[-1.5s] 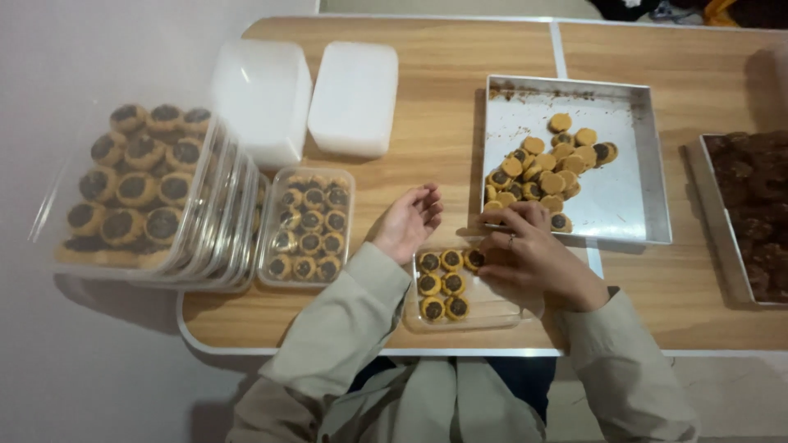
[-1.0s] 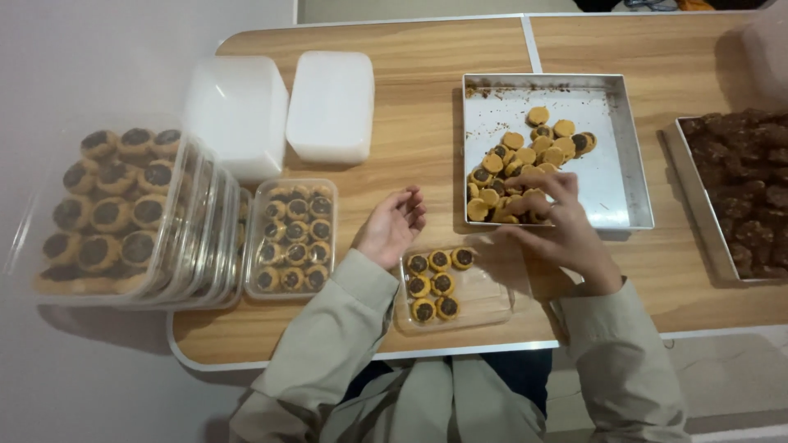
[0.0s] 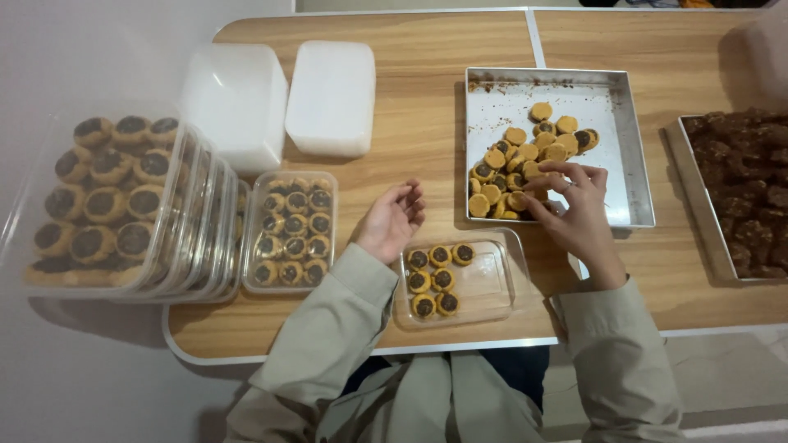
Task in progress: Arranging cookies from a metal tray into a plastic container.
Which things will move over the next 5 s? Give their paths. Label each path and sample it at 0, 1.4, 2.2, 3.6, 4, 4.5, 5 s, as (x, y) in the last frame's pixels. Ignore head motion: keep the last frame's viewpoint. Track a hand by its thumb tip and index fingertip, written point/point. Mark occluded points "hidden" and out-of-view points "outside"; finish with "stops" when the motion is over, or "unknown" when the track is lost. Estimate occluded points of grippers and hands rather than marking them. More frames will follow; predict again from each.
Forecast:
right hand: (521, 203)/(527, 191) (536, 189)/(536, 184) (522, 211)/(530, 186) (526, 194)/(542, 173) (533, 190)/(552, 170) stops

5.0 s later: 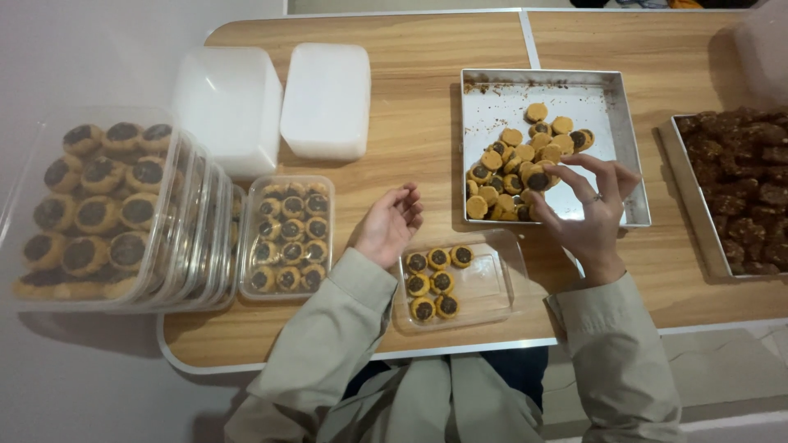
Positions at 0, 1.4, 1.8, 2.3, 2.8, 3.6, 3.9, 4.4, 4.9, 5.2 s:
round cookie with chocolate center: (537, 180) (507, 194) (508, 202) (466, 279) stops
right hand: (531, 189)/(547, 168) (503, 209)/(513, 185) (503, 221)/(507, 192) (470, 298)/(460, 273) (567, 181)/(562, 172) (539, 181)/(542, 178) (509, 208)/(513, 205) (524, 200)/(523, 189) (514, 198)/(516, 179) (512, 201)/(518, 175)

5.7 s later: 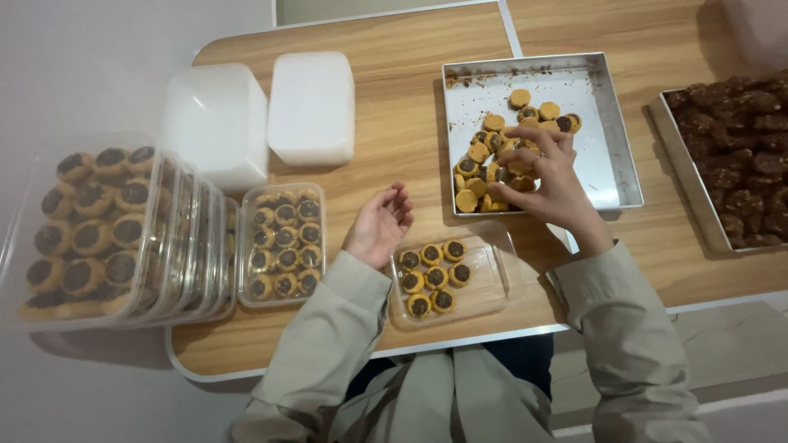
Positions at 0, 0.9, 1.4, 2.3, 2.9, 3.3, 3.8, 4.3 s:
round cookie with chocolate center: (495, 174) (482, 175) stops
right hand: (491, 188)/(499, 165) (482, 188)/(489, 166) (480, 187)/(489, 170) (475, 186)/(485, 167) (475, 185)/(484, 167) (473, 188)/(481, 168) (482, 178)/(488, 166) (483, 182)/(488, 178)

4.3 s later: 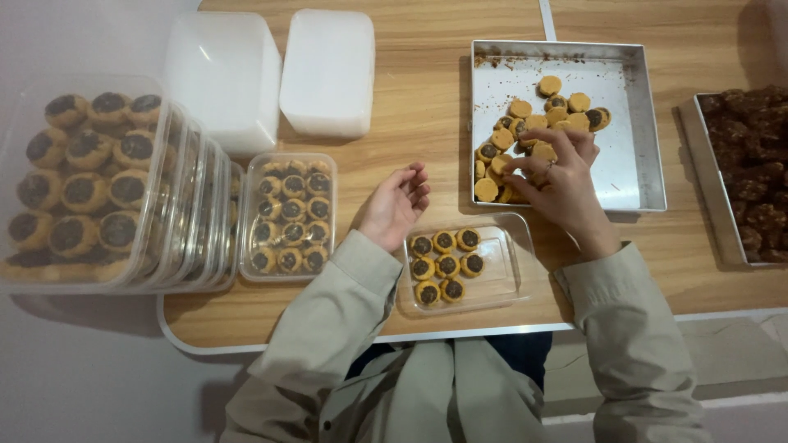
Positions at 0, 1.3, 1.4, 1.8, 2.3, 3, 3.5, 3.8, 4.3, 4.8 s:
right hand: (507, 173)/(514, 170) (497, 191)/(505, 159) (499, 190)/(504, 161) (496, 187)/(506, 163) (495, 189)/(506, 163) (496, 182)/(509, 163) (503, 179)/(511, 160) stops

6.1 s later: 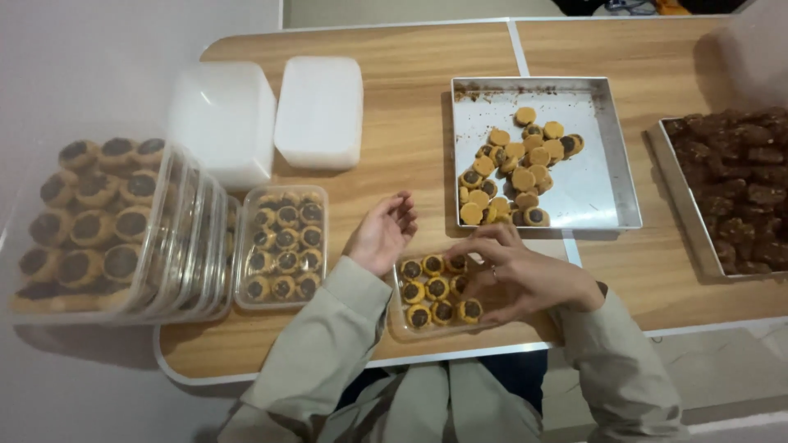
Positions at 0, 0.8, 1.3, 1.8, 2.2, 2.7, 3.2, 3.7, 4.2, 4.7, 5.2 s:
right hand: (482, 327)/(466, 303) (486, 328)/(466, 305) (489, 322)/(468, 306) (486, 315)/(471, 303) (484, 314)/(475, 299) (484, 305)/(477, 291) (480, 313)/(457, 304) (477, 322)/(460, 302) (478, 331)/(471, 305) (478, 324)/(467, 307) (478, 319)/(473, 311)

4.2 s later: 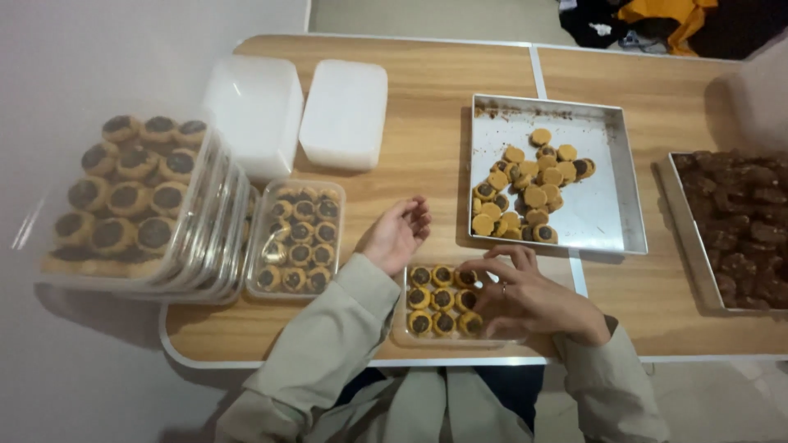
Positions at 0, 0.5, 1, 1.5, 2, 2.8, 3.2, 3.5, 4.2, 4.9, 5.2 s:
right hand: (483, 339)/(477, 314) (482, 333)/(473, 315) (483, 328)/(478, 320) (479, 330)/(471, 320) (480, 325)/(475, 318) (475, 309)/(465, 302) (476, 316)/(472, 313) (476, 321)/(474, 319) (480, 308)/(467, 294) (471, 310)/(467, 296) (488, 280)/(480, 263)

